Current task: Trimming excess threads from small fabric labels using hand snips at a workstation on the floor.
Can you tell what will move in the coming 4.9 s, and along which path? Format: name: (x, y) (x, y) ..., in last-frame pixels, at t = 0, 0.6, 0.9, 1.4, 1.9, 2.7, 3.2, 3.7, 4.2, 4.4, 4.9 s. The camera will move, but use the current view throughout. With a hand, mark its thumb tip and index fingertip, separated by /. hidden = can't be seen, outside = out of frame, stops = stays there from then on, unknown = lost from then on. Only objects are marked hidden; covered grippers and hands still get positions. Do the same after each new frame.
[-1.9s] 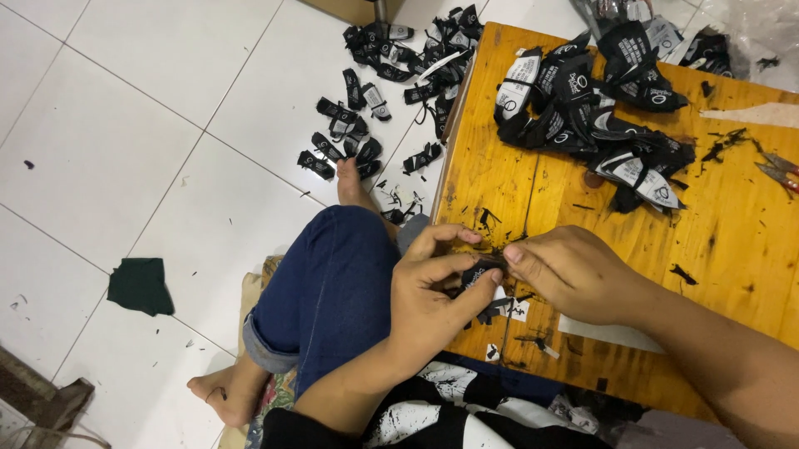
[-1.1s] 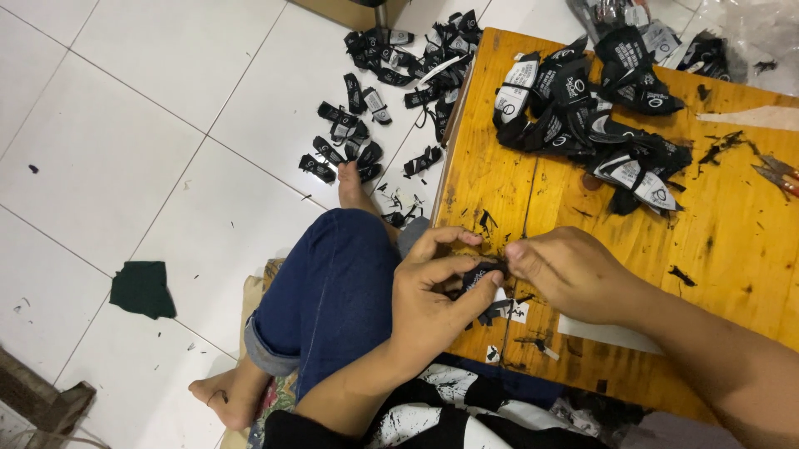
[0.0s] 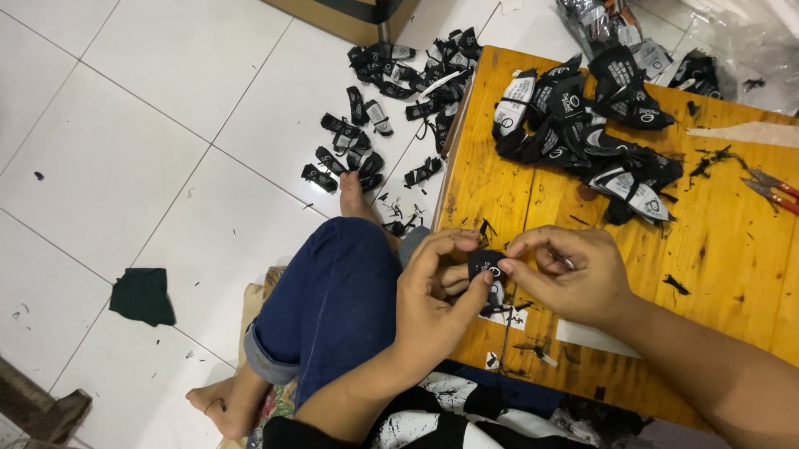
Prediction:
small black printed fabric label: (487, 267) (493, 270) (499, 276) (500, 281) (502, 282) (499, 281) (499, 283) (500, 278) (496, 276) (492, 276) (481, 270)
black-bladed thread snips: (561, 259) (556, 261) (556, 244) (554, 245) (551, 248) (557, 247) (552, 249) (569, 234) (580, 219) (600, 200) (507, 257)
left hand: (487, 273)/(472, 244) (495, 276)/(486, 264) (496, 278)/(489, 268) (497, 282)/(491, 273) (500, 282)/(493, 277) (497, 277)/(492, 270) (495, 276)/(494, 270) (497, 276)/(491, 264) (507, 286)/(488, 273) (503, 283)/(485, 275) (490, 271)/(474, 266)
right hand: (502, 264)/(508, 255) (511, 265)/(507, 254) (520, 260)/(510, 256) (510, 259)/(507, 257) (509, 251)/(500, 254) (519, 264)/(509, 263) (506, 268)/(502, 268) (527, 238)/(520, 241) (544, 218)/(533, 225) (564, 201)/(554, 203) (524, 242)/(512, 288)

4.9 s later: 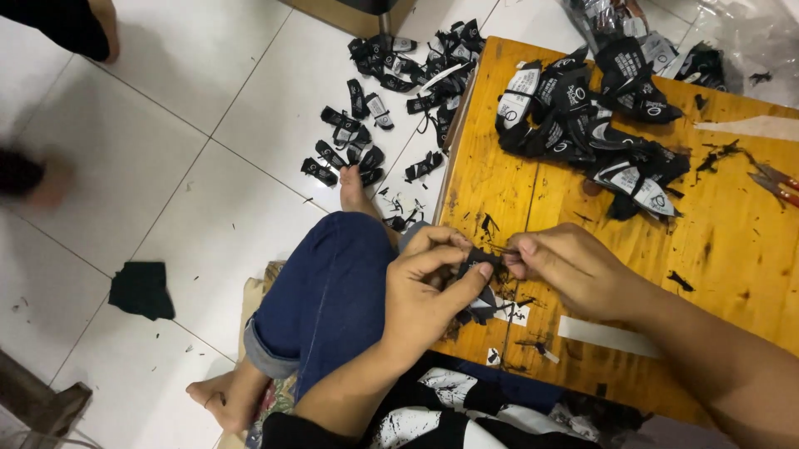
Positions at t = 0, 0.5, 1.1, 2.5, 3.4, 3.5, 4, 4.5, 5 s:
right hand: (526, 237)/(513, 283) (521, 243)/(535, 292) (516, 241)/(534, 293) (513, 239)/(536, 293) (511, 240)/(536, 294) (510, 242)/(538, 294) (521, 240)/(540, 293) (517, 242)/(540, 294) (513, 240)/(537, 295)

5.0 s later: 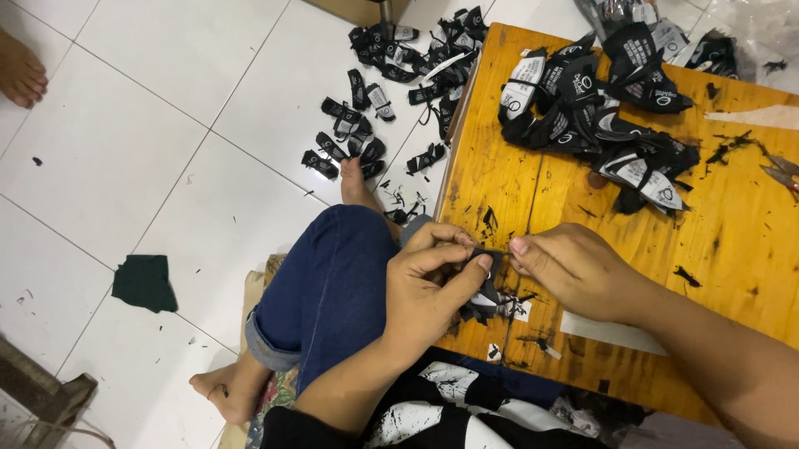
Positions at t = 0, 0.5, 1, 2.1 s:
black-bladed thread snips: (507, 253) (507, 255) (510, 246) (565, 217)
left hand: (487, 259)/(479, 253) (488, 260)/(478, 256) (496, 264)/(484, 257) (518, 286)/(494, 250)
right hand: (515, 234)/(539, 291) (515, 234)/(542, 289) (521, 237)/(521, 280) (530, 231)/(520, 233)

